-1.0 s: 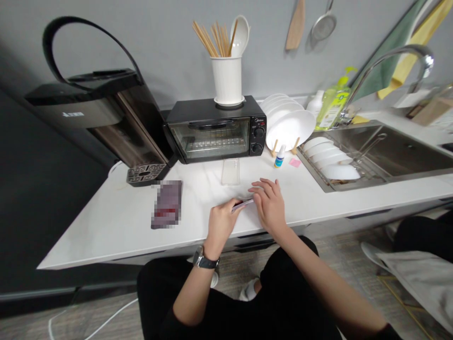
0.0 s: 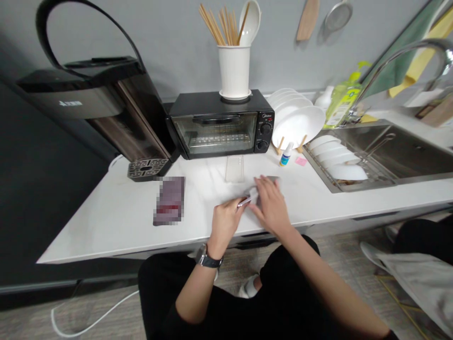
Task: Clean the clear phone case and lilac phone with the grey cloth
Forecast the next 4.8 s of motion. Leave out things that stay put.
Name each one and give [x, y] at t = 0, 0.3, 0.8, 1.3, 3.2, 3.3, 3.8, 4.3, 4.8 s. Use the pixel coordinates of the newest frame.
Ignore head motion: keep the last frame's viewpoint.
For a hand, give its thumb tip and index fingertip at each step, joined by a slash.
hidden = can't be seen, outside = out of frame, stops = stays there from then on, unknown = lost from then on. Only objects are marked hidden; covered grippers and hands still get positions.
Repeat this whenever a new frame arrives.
grey cloth: [260, 190] [250, 195] [255, 196] [265, 192] [256, 198] [267, 189] [251, 197] [253, 196] [260, 200]
right hand: [237, 214]/[243, 186] [233, 219]/[233, 191] [236, 220]/[241, 186] [238, 220]/[241, 187] [236, 225]/[233, 198] [242, 209]/[243, 187] [229, 245]/[228, 201] [235, 226]/[230, 198] [251, 208]/[242, 186]

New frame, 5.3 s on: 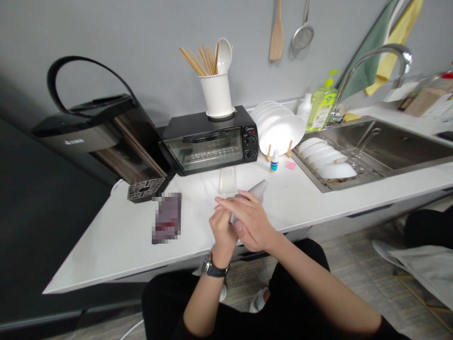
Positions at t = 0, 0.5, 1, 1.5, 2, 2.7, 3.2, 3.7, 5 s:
lilac phone: [248, 203] [240, 200] [238, 210] [235, 213] [235, 214] [237, 215] [235, 203] [236, 204] [245, 213]
grey cloth: [253, 195] [245, 201] [259, 206] [252, 201] [255, 205] [254, 205] [252, 193] [252, 199] [260, 207]
left hand: [232, 211]/[239, 213] [239, 203]/[239, 199] [236, 211]/[235, 211] [236, 211]/[235, 212] [237, 213]/[235, 211] [238, 213]/[235, 208] [232, 205]/[231, 203] [236, 205]/[235, 203] [234, 227]/[233, 220]
right hand: [237, 225]/[217, 200] [245, 201]/[242, 198] [251, 193]/[257, 204] [248, 199]/[248, 200] [247, 197]/[251, 206] [247, 199]/[253, 205] [250, 190]/[247, 194] [247, 192]/[245, 193] [265, 210]/[262, 219]

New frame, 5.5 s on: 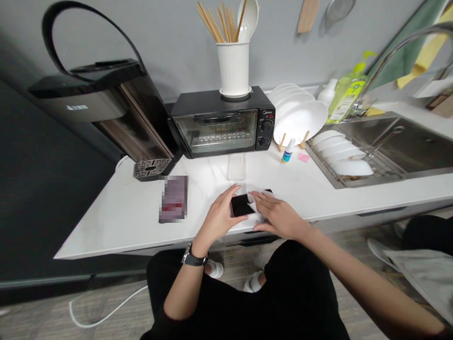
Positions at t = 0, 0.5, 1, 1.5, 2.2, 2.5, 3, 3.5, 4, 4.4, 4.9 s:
grey cloth: [257, 204] [248, 203] [246, 204] [245, 205] [258, 207] [246, 208] [247, 202] [254, 196] [256, 197] [251, 197] [260, 197]
left hand: [245, 216]/[240, 185] [238, 213]/[234, 179] [237, 211]/[231, 179] [233, 215]/[228, 179] [244, 215]/[228, 176] [242, 214]/[227, 177] [238, 213]/[231, 178] stops
right hand: [248, 233]/[246, 204] [224, 236]/[234, 197] [220, 236]/[225, 202] [222, 237]/[220, 210] [256, 216]/[249, 198] [228, 239]/[225, 208] [229, 232]/[228, 204] [241, 219]/[243, 192] [242, 215]/[244, 192] [235, 219]/[237, 196] [243, 215]/[246, 191]

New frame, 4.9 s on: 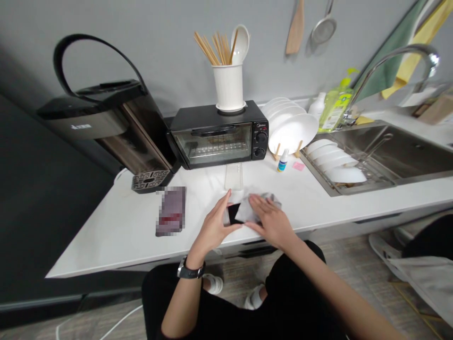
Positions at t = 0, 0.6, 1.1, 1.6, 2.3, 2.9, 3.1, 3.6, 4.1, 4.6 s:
grey cloth: [257, 207] [244, 214] [242, 213] [244, 213] [262, 207] [259, 199] [242, 203] [241, 202] [261, 197] [248, 207]
left hand: [239, 224]/[230, 190] [238, 223]/[232, 190] [233, 224]/[231, 190] [236, 223]/[232, 190] [242, 224]/[231, 191] [237, 219]/[233, 195] [235, 219]/[233, 196] [237, 220]/[232, 198] [240, 221]/[234, 200] [234, 217]/[231, 197]
right hand: [240, 226]/[243, 202] [230, 257]/[232, 214] [229, 247]/[223, 220] [240, 232]/[228, 218] [261, 218]/[247, 208] [244, 199]/[240, 194] [236, 230]/[228, 208] [230, 232]/[229, 203] [252, 216]/[248, 196] [237, 244]/[237, 204]

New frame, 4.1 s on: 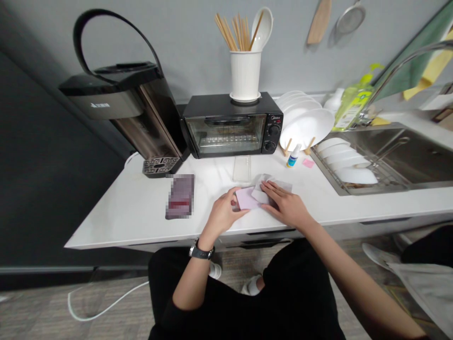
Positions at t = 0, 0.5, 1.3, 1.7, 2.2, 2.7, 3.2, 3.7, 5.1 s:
grey cloth: [270, 190] [261, 196] [254, 200] [274, 189] [273, 191] [256, 200] [285, 196] [275, 198] [283, 202]
right hand: [260, 208]/[257, 188] [244, 233]/[246, 195] [236, 229]/[237, 196] [247, 210]/[253, 186] [242, 213]/[253, 185] [242, 228]/[246, 196] [250, 215]/[265, 188] [258, 211]/[266, 189] [276, 190]/[270, 185]

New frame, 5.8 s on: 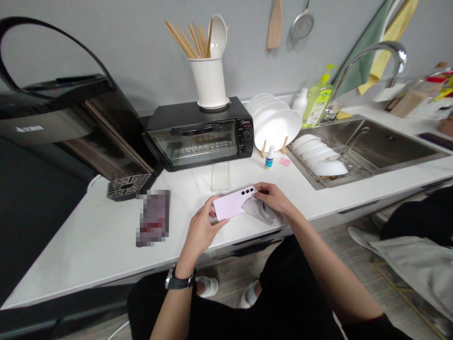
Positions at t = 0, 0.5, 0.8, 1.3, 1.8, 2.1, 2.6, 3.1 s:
lilac phone: [235, 203] [235, 203] [235, 203] [236, 203] [234, 201] [229, 199] [251, 191] [248, 185]
grey cloth: [261, 209] [261, 209] [255, 203] [236, 199] [234, 203] [260, 192] [272, 194] [272, 194]
clear phone case: [221, 176] [221, 176] [221, 176] [221, 176] [221, 176] [221, 176] [221, 176] [233, 202]
left hand: [225, 220]/[219, 199] [225, 220]/[219, 199] [226, 220]/[220, 198] [223, 218]/[221, 198] [225, 218]/[220, 198] [222, 217]/[213, 197] [227, 203]/[222, 179] [233, 226]/[228, 221]
right hand: [254, 195]/[249, 191] [254, 195]/[250, 191] [254, 195]/[253, 186] [219, 227]/[223, 193] [229, 226]/[227, 198] [243, 196]/[246, 176] [253, 193]/[248, 190] [245, 191]/[246, 188]

